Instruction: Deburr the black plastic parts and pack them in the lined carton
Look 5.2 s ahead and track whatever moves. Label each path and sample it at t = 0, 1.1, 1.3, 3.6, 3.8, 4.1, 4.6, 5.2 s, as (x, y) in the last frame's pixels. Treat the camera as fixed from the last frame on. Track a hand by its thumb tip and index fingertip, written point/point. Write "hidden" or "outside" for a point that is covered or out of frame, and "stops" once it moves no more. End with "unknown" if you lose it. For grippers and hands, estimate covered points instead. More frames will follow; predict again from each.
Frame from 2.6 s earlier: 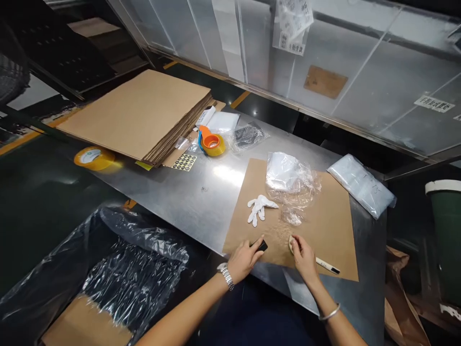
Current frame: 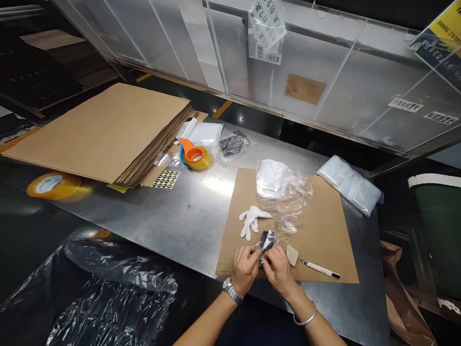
black plastic housing: (266, 246) (268, 269) (262, 256) hidden hidden hidden hidden hidden
black plastic housing: hidden hidden hidden outside outside outside (288, 316) outside
small clear plastic bag: (267, 243) (265, 257) (260, 252) hidden hidden hidden hidden hidden
beige wedge-shaped polishing pad: (292, 255) (292, 255) (292, 255) (292, 255) (292, 255) (292, 255) (294, 282) outside
left hand: (256, 254)/(260, 250) (260, 258)/(265, 251) (267, 269)/(273, 262) unknown
right hand: (266, 259)/(266, 263) (275, 273)/(273, 273) (275, 271)/(274, 267) outside outside outside (298, 268)/(294, 257) outside

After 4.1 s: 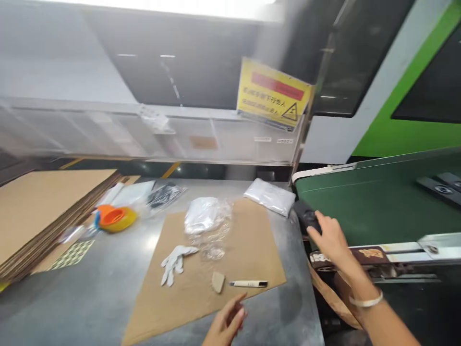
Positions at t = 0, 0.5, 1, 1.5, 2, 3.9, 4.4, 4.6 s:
black plastic housing: (308, 218) (143, 329) outside outside outside outside outside outside
beige wedge-shaped polishing pad: (218, 282) (193, 303) outside outside outside (194, 296) (179, 294) (179, 294)
left hand: (237, 303)/(242, 286) (137, 331)/(162, 305) outside/(132, 343) outside (138, 312)/(173, 301) (109, 345)/(126, 320) outside/(135, 335) outside/(138, 340)
right hand: (309, 228)/(314, 217) (198, 287)/(199, 279) outside/(82, 344) outside outside (189, 299)/(191, 287) outside/(125, 345) outside

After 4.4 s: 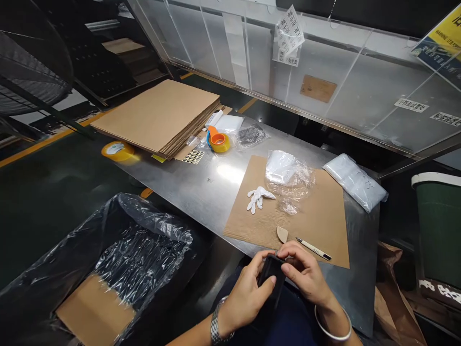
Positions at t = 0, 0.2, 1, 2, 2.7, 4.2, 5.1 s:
black plastic housing: (271, 284) (274, 287) (279, 287) (278, 289) (256, 255) stops
cream utility knife: (313, 249) (313, 249) (313, 249) (313, 249) (310, 248) (281, 297) (282, 298)
left hand: (277, 276)/(279, 256) (280, 284)/(283, 261) (285, 285)/(286, 263) (281, 278)/(284, 264) (248, 232)/(265, 239) (237, 238)/(244, 220) (245, 234)/(252, 225)
right hand: (284, 270)/(279, 261) (288, 276)/(283, 268) (292, 275)/(289, 271) (289, 272)/(293, 274) (307, 243)/(307, 247) (292, 305)/(283, 288) (294, 306)/(284, 292)

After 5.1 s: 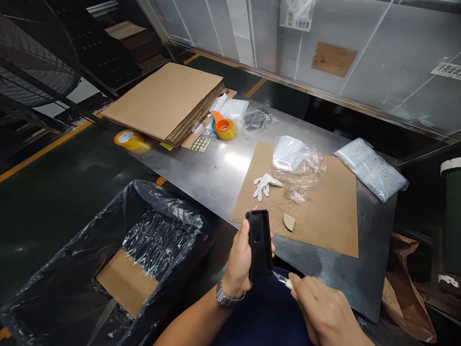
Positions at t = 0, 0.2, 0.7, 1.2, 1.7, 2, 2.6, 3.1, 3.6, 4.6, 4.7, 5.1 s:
black plastic housing: (259, 243) (261, 245) (262, 244) (261, 244) (258, 244) (261, 247) (249, 243) (248, 241) (247, 242) (245, 244) (245, 243) (237, 244)
cream utility knife: (287, 283) (292, 283) (286, 283) (284, 282) (288, 273) (286, 268) (271, 290) (267, 288) (266, 288) (266, 287) (265, 287) (270, 284)
left hand: (249, 220)/(257, 211) (252, 219)/(262, 211) (252, 219)/(262, 212) (253, 220)/(260, 211) (246, 221)/(258, 211) (248, 223)/(262, 214) (229, 225)/(239, 207) (227, 227)/(237, 207) (226, 230)/(235, 208) (223, 237)/(230, 211) (223, 237)/(230, 211) (209, 238)/(216, 212)
right hand: (299, 293)/(289, 279) (302, 286)/(300, 297) (298, 285)/(297, 300) (303, 287)/(292, 294) (290, 277)/(285, 289) (274, 273)/(282, 278) (272, 294)/(277, 320) (267, 289)/(270, 316) (263, 289)/(267, 316) (264, 290)/(266, 315) (263, 290)/(265, 314) (271, 292)/(267, 297)

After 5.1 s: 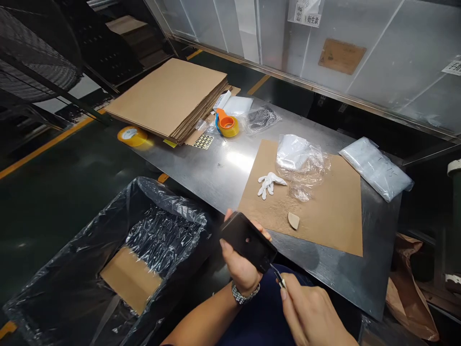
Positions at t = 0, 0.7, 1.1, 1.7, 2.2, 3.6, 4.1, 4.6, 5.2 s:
black plastic housing: (249, 242) (244, 244) (249, 240) (256, 237) (268, 245) (288, 275) (286, 282) (284, 266) (276, 256)
cream utility knife: (281, 282) (273, 285) (272, 280) (309, 238) (318, 225) (325, 232) stops
left hand: (221, 236)/(226, 210) (215, 245)/(216, 215) (225, 233)/(228, 209) (241, 218)/(263, 223) (261, 220)/(280, 234) (282, 238)/(303, 271) (284, 244)/(304, 280) (283, 240)/(291, 237) (273, 230)/(292, 252)
right hand: (283, 289)/(278, 295) (286, 298)/(277, 277) (289, 294)/(279, 273) (308, 244)/(309, 242) (315, 231)/(316, 228) (291, 247)/(284, 233) (294, 243)/(288, 242) (296, 238)/(302, 259) (294, 268)/(288, 251)

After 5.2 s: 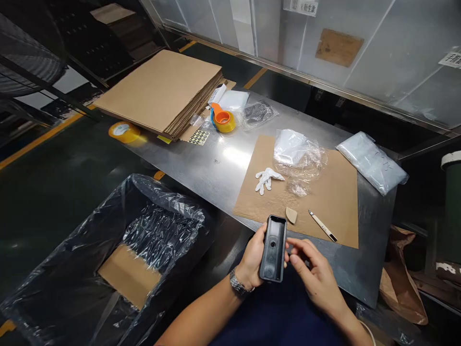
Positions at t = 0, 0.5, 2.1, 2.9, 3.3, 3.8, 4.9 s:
black plastic housing: (274, 249) (275, 250) (262, 223) (266, 219) (278, 212) (280, 213) (279, 219)
left hand: (270, 223)/(289, 245) (274, 226)/(275, 243) (258, 199)/(274, 215) (268, 201)/(277, 199) (265, 215)/(276, 205) (267, 224)/(280, 209) (272, 224)/(283, 215)
right hand: (291, 260)/(286, 244) (272, 285)/(262, 283) (261, 247)/(269, 253) (273, 218)/(278, 209) (285, 203)/(284, 204) (286, 205)/(285, 204) (284, 212)/(286, 207)

